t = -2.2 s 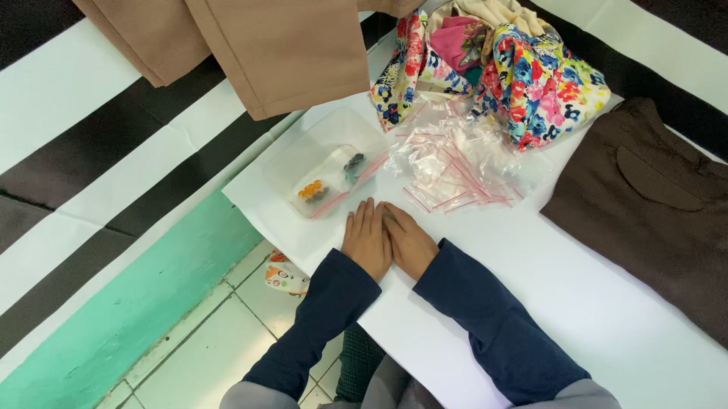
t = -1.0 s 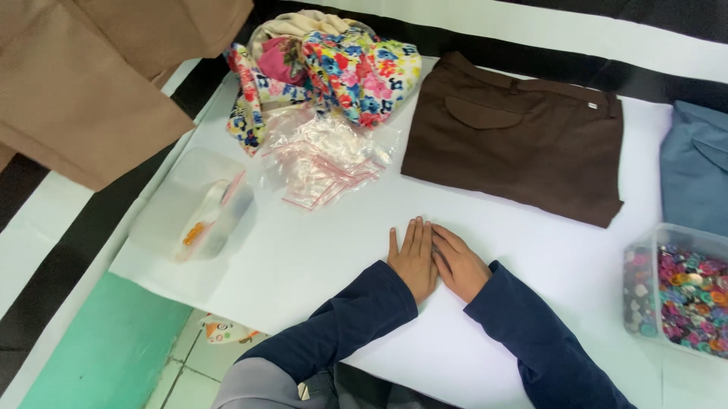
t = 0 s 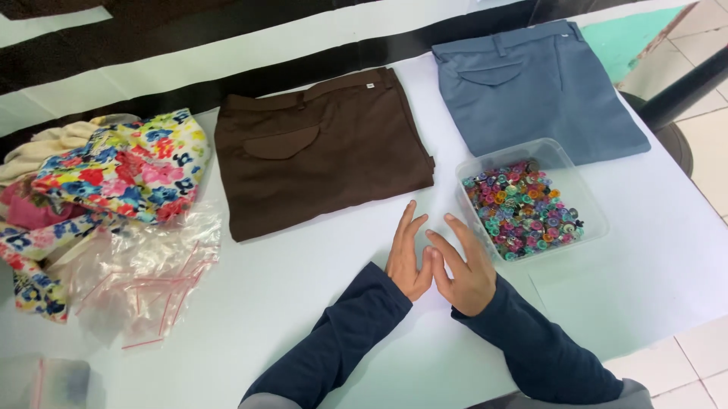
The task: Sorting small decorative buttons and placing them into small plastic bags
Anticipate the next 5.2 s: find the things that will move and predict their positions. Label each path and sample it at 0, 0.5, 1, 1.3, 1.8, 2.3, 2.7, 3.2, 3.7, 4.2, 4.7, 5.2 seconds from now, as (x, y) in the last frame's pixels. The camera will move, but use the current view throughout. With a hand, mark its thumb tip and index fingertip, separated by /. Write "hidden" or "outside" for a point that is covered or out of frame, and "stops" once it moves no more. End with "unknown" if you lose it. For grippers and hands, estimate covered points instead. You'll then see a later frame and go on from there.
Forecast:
left hand: (427, 247)/(427, 216) (510, 224)/(507, 214) (495, 235)/(500, 189) (487, 223)/(486, 205) (493, 203)/(509, 170) (487, 211)/(491, 206) (495, 219)/(497, 206) (491, 207)/(493, 205) (501, 213)/(496, 211) (490, 218)/(492, 206) (490, 219)/(490, 213) (500, 202)/(506, 190)
right hand: (435, 248)/(428, 232) (529, 191)/(523, 169) (499, 225)/(505, 179) (506, 213)/(509, 183) (533, 182)/(527, 169) (530, 190)/(521, 177) (520, 204)/(518, 194) (518, 198)/(511, 188) (516, 206)/(510, 185) (509, 211)/(507, 198) (519, 194)/(515, 189) (507, 193)/(507, 191)

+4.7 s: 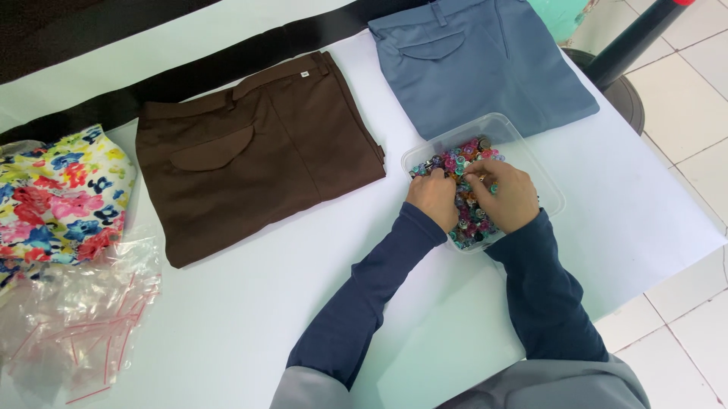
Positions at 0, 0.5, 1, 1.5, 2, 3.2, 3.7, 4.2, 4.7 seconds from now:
pale green shiny button: hidden (448, 186) (389, 216) (339, 242) (332, 235) stops
left hand: (447, 204)/(447, 197) (450, 189)/(453, 177) (364, 245)/(370, 238) (337, 249)/(334, 244) (328, 245)/(322, 236) (455, 197)/(452, 175) (450, 207)/(446, 182) (444, 184)/(447, 170) (453, 183)/(448, 178)
right hand: (471, 176)/(468, 171) (455, 179)/(454, 178) (365, 280)/(356, 272) (346, 255)/(338, 241) (341, 253)/(330, 239) (488, 164)/(481, 138) (460, 182)/(457, 154) (460, 168)/(459, 149) (463, 163)/(462, 158)

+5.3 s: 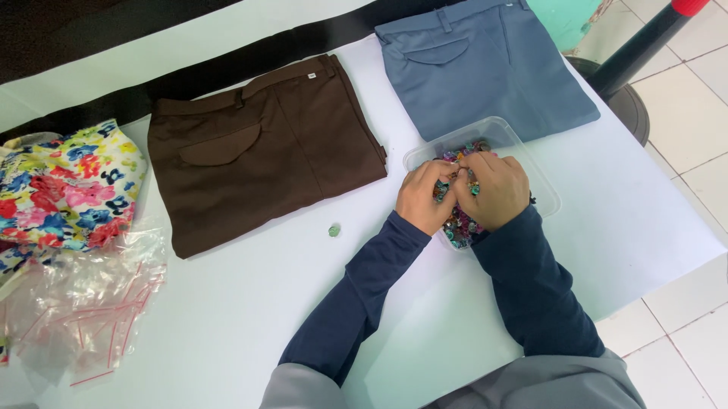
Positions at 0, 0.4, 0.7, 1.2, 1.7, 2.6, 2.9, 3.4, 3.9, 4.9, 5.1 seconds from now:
pale green shiny button: (457, 168) (376, 217) (311, 245) (313, 236) (320, 237) stops
left hand: (453, 182)/(455, 172) (377, 221)/(373, 218) (310, 250)/(306, 248) (307, 245)/(305, 243) (317, 244)/(313, 238) (323, 249)/(318, 236) (430, 215)/(421, 197) (454, 204)/(449, 179) (437, 173)/(437, 164) (455, 172)/(458, 158) (460, 168)/(464, 156)
right hand: (464, 171)/(461, 169) (390, 259)/(386, 261) (346, 286)/(335, 280) (327, 240)/(321, 226) (327, 238)/(323, 231) (346, 256)/(343, 248) (471, 173)/(472, 157) (465, 191)/(466, 157) (467, 179)/(464, 173) (466, 169)/(463, 168) (472, 166)/(468, 162)

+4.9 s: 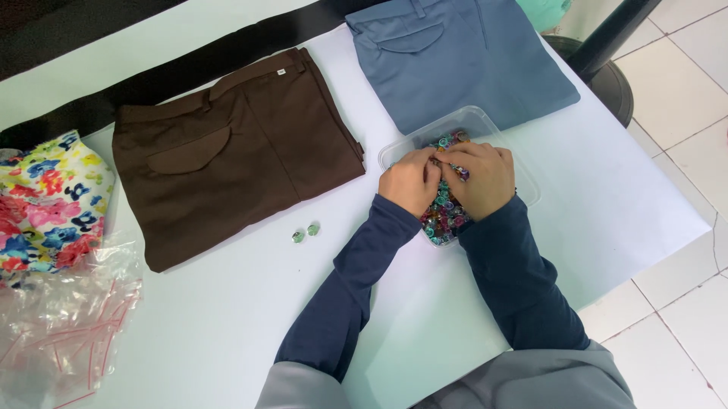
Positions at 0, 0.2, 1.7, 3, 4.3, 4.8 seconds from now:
pale green shiny button: hidden hidden hidden hidden (286, 261) (276, 248)
left hand: (432, 166)/(435, 151) (435, 163)/(439, 149) (424, 179)/(425, 178) (441, 216)/(437, 201) (286, 270)/(281, 263) (276, 259)/(269, 247)
right hand: (443, 163)/(440, 161) (448, 159)/(444, 155) (462, 176)/(458, 165) (456, 201)/(458, 192) (328, 257)/(321, 241) (295, 250)/(289, 232)

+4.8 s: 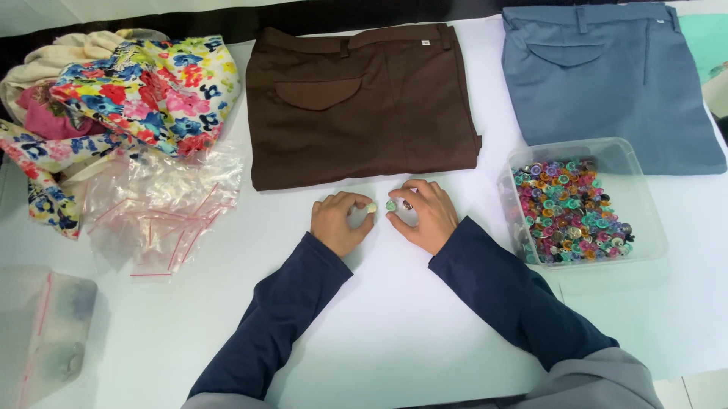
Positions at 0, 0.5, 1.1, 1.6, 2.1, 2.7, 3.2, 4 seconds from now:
left hand: (370, 217)/(368, 204) (371, 213)/(369, 202) (373, 215)/(368, 202) (368, 210)/(360, 187) (530, 239)/(544, 198) (531, 221)/(536, 197) (531, 202)/(533, 200) (546, 209)/(556, 190)
right hand: (392, 215)/(393, 196) (394, 214)/(391, 192) (407, 209)/(403, 191) (405, 221)/(409, 201) (558, 208)/(569, 191) (528, 232)/(541, 196) (554, 214)/(549, 206) (592, 200)/(580, 184)

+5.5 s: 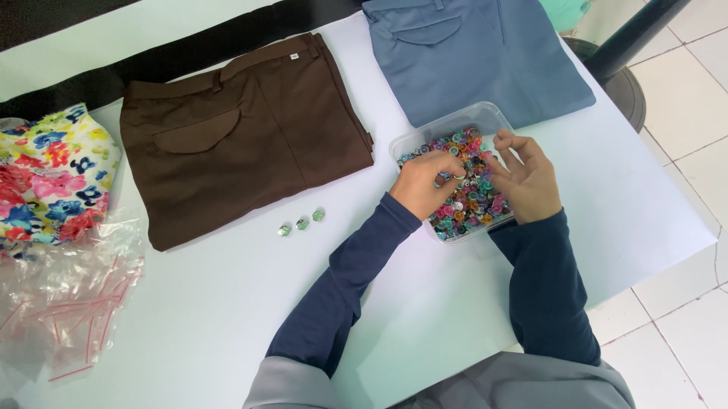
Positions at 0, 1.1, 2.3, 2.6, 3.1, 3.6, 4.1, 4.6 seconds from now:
pale green shiny button: (303, 223) (303, 223) (303, 223) (303, 223) (296, 226) (291, 228) stops
pale green shiny button: (460, 177) (360, 243) (335, 211) stops
left hand: (460, 177)/(461, 174) (359, 250)/(356, 245) (285, 238)/(281, 228) (292, 237)/(281, 222) (300, 233)/(293, 222) (299, 234)/(292, 221) (306, 239)/(286, 214) (462, 204)/(455, 165)
right hand: (489, 179)/(499, 152) (360, 250)/(357, 239) (335, 209)/(328, 205) (323, 226)/(315, 208) (319, 225)/(314, 213) (318, 228)/(312, 210) (326, 239)/(328, 222) (455, 180)/(453, 151)

